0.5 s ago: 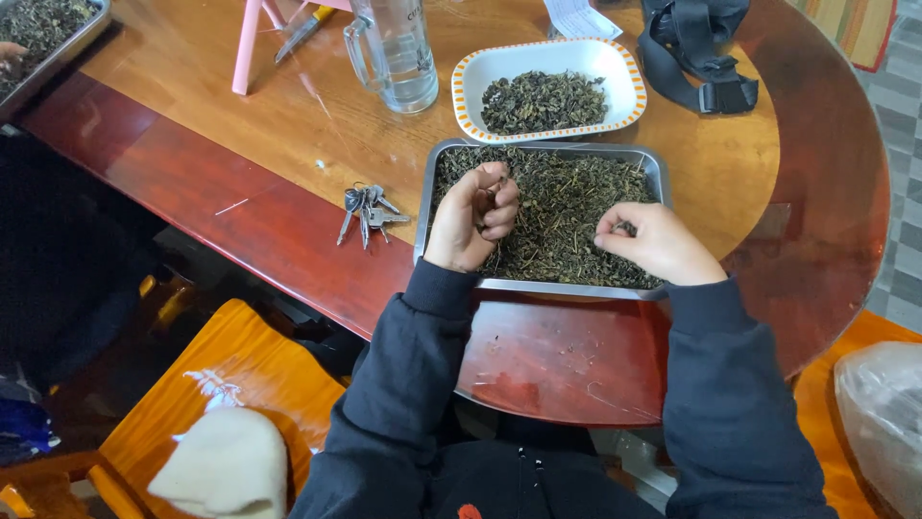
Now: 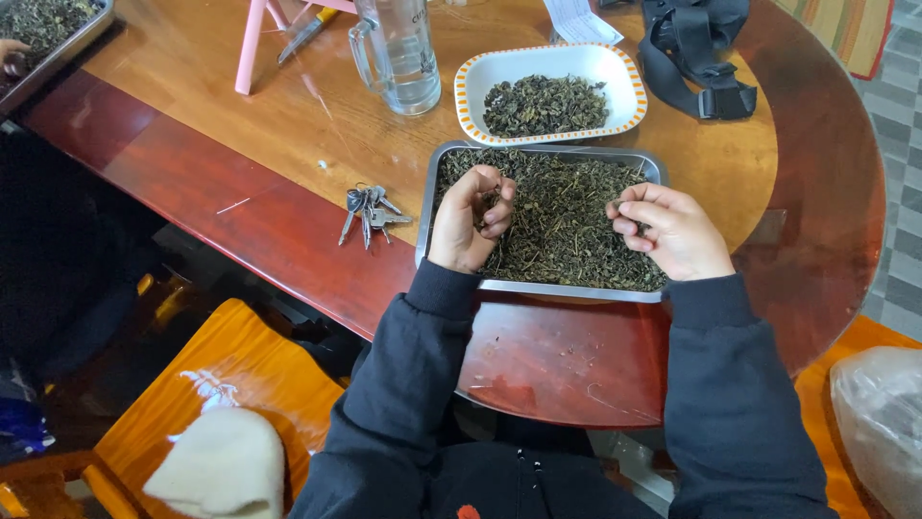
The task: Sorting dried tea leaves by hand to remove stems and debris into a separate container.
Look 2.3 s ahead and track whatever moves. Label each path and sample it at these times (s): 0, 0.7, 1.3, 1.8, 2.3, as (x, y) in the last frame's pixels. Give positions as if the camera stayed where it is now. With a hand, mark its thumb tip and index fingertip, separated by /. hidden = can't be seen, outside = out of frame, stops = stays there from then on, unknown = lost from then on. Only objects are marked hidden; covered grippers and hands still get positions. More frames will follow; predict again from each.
small pinch of dark tea leaves: (628, 215) (638, 216) (655, 207) (668, 168) hidden
left hand: (495, 183)/(491, 182) (500, 185)/(494, 181) (581, 256)/(589, 249) (569, 212)/(572, 208) (573, 212)/(578, 209)
right hand: (621, 209)/(621, 202) (627, 196)/(618, 194) (647, 183)/(636, 181) (672, 149)/(664, 141) outside/(644, 19)

